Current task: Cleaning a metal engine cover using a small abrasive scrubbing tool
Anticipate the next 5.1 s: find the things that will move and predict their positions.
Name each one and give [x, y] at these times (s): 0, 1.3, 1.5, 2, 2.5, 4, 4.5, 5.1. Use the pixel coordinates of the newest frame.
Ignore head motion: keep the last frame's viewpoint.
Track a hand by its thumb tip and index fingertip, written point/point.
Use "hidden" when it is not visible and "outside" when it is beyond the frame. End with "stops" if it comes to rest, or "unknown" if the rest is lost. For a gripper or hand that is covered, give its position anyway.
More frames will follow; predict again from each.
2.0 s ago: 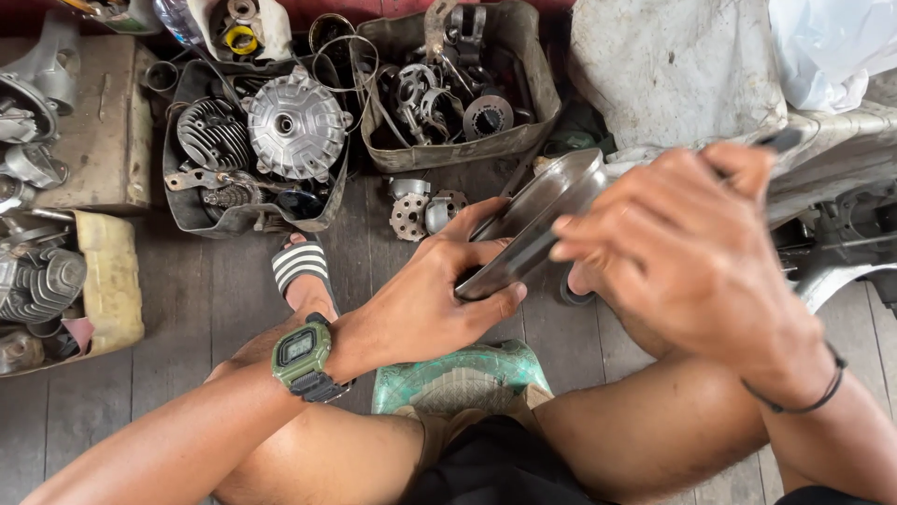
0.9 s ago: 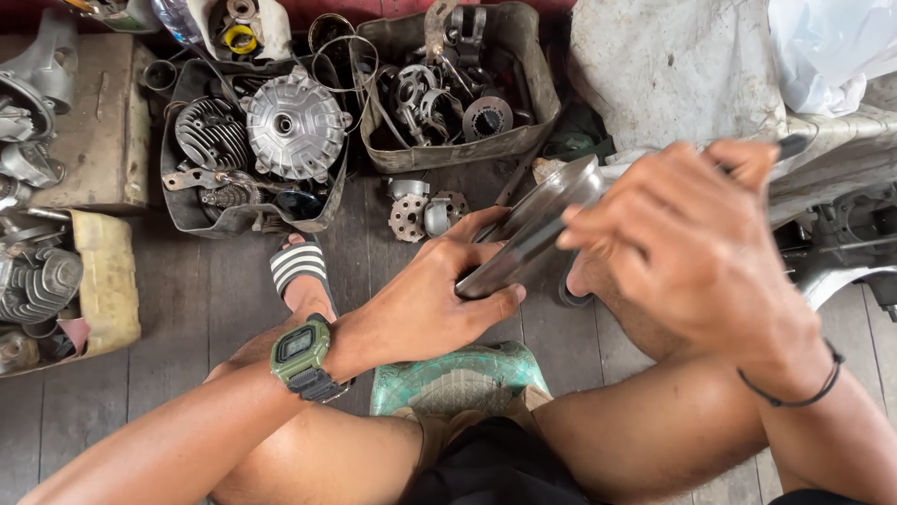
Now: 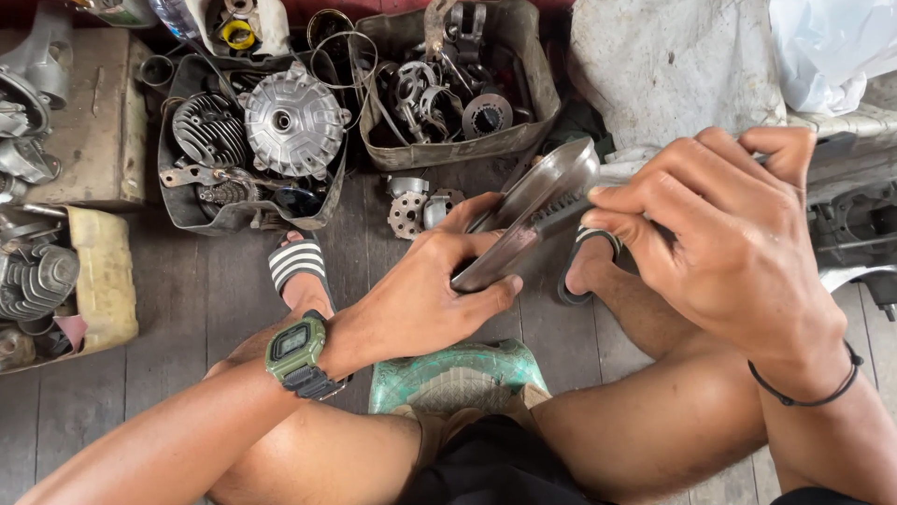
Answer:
shiny metal engine cover: [527, 213] [524, 210] [522, 208] [515, 192] stops
small black scrubbing brush: [583, 205] [541, 246] [534, 252] [547, 210] [548, 208] [524, 242] [540, 213] [526, 235]
left hand: [512, 282]/[484, 297] [510, 280]/[500, 288] [502, 282]/[492, 288] [504, 273]/[489, 280] [501, 268]/[465, 278] [495, 271]/[525, 244] [497, 269]/[477, 275] [498, 268]/[527, 237]
right hand: [585, 193]/[611, 218] [557, 241]/[558, 239] [549, 238]/[559, 246] [562, 236]/[581, 230] [569, 222]/[579, 215] [536, 261]/[558, 251] [555, 241]/[579, 227] [537, 254]/[567, 249]

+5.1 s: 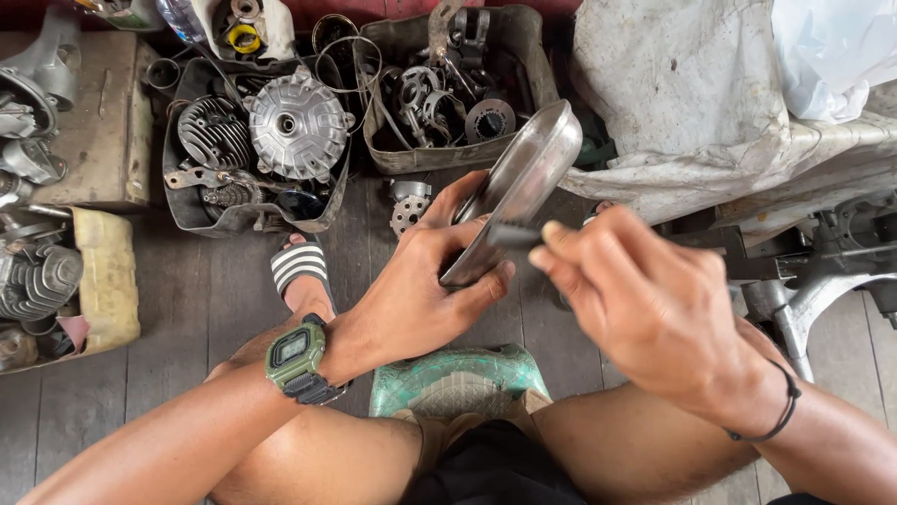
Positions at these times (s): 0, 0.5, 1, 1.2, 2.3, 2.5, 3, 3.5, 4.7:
small black scrubbing brush: [530, 238] [551, 210] [541, 223] [521, 249] [526, 241] [548, 212] [530, 228] [519, 252] [536, 225]
left hand: [501, 272]/[531, 241] [500, 273]/[494, 276] [500, 272]/[483, 278] [499, 275]/[504, 266] [505, 271]/[529, 241] [500, 270]/[472, 278] [497, 269]/[494, 280] [500, 273]/[523, 253] [506, 266]/[478, 285]
right hand: [541, 258]/[571, 253] [569, 226]/[587, 223] [553, 250]/[578, 238] [540, 260]/[560, 249] [533, 262]/[560, 254] [567, 229]/[579, 225] [541, 249]/[577, 252] [530, 267]/[555, 266] [550, 248]/[577, 242]

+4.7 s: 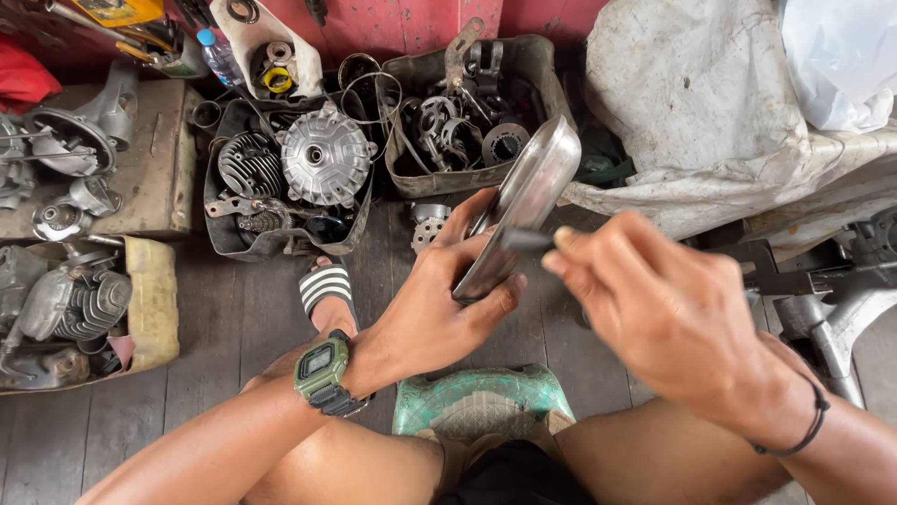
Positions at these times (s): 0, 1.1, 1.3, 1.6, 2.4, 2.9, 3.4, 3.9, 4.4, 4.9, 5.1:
small black scrubbing brush: [541, 243] [523, 275] [547, 238] [539, 242] [556, 227] [534, 250] [525, 272] [545, 237] [552, 234] [530, 263] [529, 267]
left hand: [514, 282]/[488, 300] [509, 294]/[524, 280] [518, 286]/[486, 298] [519, 286]/[550, 237] [512, 289]/[484, 300] [510, 294]/[537, 266] [507, 298]/[538, 269] [514, 290]/[495, 300] [512, 288]/[485, 297] [508, 294]/[529, 273] [506, 296]/[516, 289]
right hand: [555, 264]/[581, 258] [536, 290]/[554, 279] [555, 259]/[596, 267] [550, 264]/[578, 264] [578, 242]/[591, 235] [546, 272]/[568, 263] [537, 288]/[553, 275] [557, 258]/[581, 256] [572, 244]/[587, 241] [541, 283]/[564, 274] [543, 283]/[557, 271]

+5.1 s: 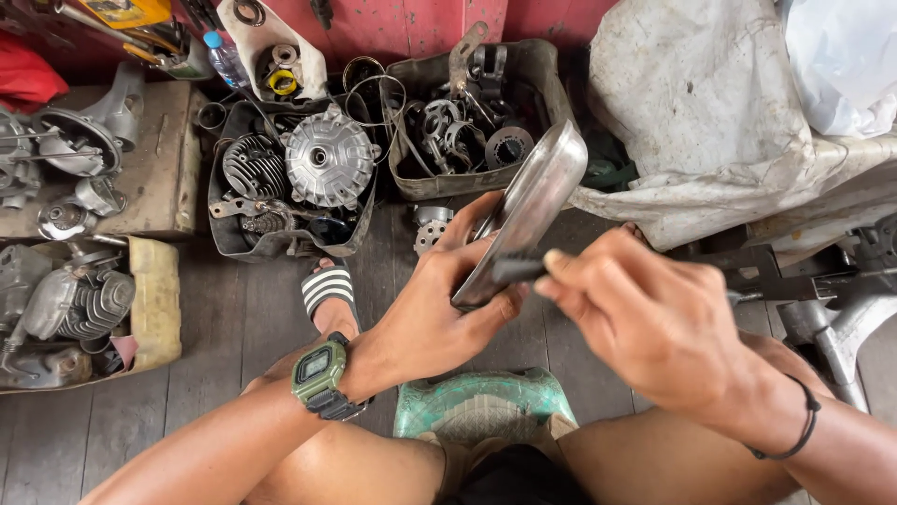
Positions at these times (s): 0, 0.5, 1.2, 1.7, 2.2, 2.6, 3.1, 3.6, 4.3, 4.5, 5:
shiny metal engine cover: [524, 212] [518, 211] [550, 225] [554, 246] [550, 286] [565, 284] [569, 281] [551, 279] [547, 272] [549, 271] [554, 275]
small black scrubbing brush: [533, 268] [550, 240] [576, 281] [567, 327] [590, 309] [614, 291] [610, 304] [591, 300] [590, 265] [566, 304] [609, 274]
left hand: [509, 297]/[519, 291] [519, 295]/[506, 294] [560, 325]/[567, 305] [561, 345]/[538, 343] [580, 383]/[523, 386] [505, 302]/[564, 293] [522, 297]/[573, 323] [506, 301]/[557, 299] [504, 296]/[560, 287] [504, 294]/[555, 302] [518, 298]/[568, 327]
right hand: [547, 284]/[561, 272] [564, 263]/[585, 245] [589, 305]/[608, 287] [584, 346]/[601, 326] [605, 315]/[620, 305] [600, 332]/[624, 281] [581, 338]/[647, 290] [557, 341]/[629, 290] [560, 301]/[629, 252] [539, 338]/[601, 287] [578, 303]/[657, 261]

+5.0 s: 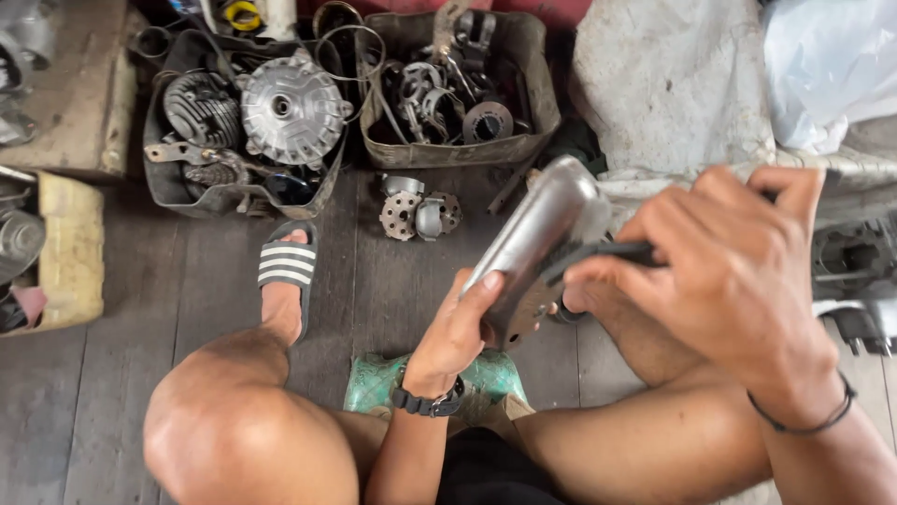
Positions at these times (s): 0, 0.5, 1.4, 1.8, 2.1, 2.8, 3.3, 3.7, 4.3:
shiny metal engine cover: [537, 251] [571, 275] [550, 255] [553, 253] [555, 253] [540, 245] stops
small black scrubbing brush: [596, 252] [654, 265] [620, 227] [573, 268] [566, 273] [554, 263] [543, 274] [541, 269] [548, 262]
left hand: [500, 271]/[543, 305] [530, 302]/[571, 329] [485, 259]/[554, 270] [494, 260]/[553, 280] [491, 262]/[552, 261] [474, 253]/[540, 249] [469, 254]/[537, 255] [463, 254]/[527, 248] [465, 256]/[526, 246]
right hand: [563, 280]/[643, 244] [612, 289]/[702, 265] [575, 239]/[663, 232] [554, 271]/[595, 254] [565, 283]/[589, 270] [560, 290]/[569, 258] [547, 297]/[559, 268] [544, 289]/[558, 264] [551, 283]/[557, 258]

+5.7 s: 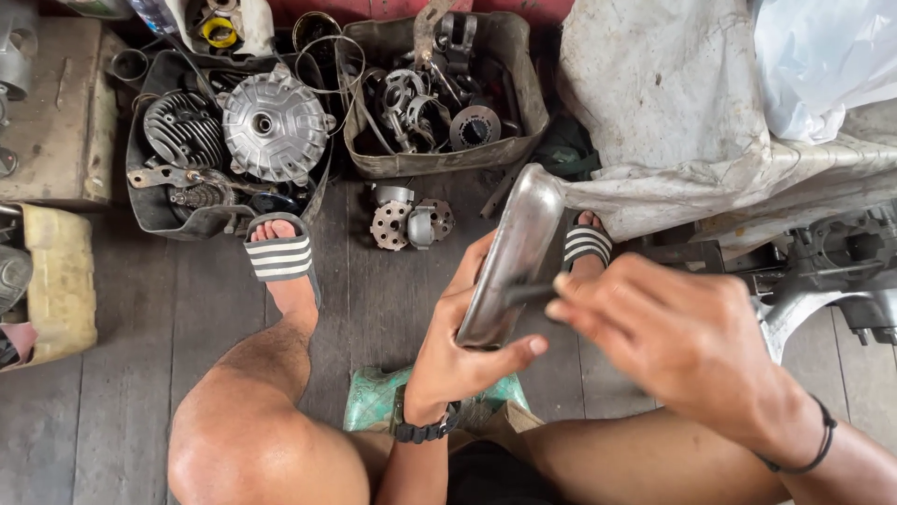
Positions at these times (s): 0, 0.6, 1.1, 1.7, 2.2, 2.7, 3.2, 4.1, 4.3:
shiny metal engine cover: [513, 257] [519, 250] [519, 252] [537, 263] stops
small black scrubbing brush: [541, 292] [542, 276] [522, 318] [560, 306] [581, 267] [553, 297] [556, 292] [581, 270] [572, 274]
left hand: [547, 344]/[548, 291] [533, 310]/[520, 327] [533, 317]/[510, 331] [541, 320]/[549, 311] [538, 322]/[543, 326] [532, 337]/[548, 314] [532, 329]/[538, 330] [535, 327]/[532, 336] [533, 322]/[526, 335]
right hand: [551, 319]/[568, 300] [549, 294]/[576, 288] [534, 332]/[562, 328] [551, 307]/[554, 306] [591, 257]/[605, 262] [564, 299]/[566, 295] [568, 293]/[574, 283] [589, 267]/[616, 270] [592, 276]/[596, 261]

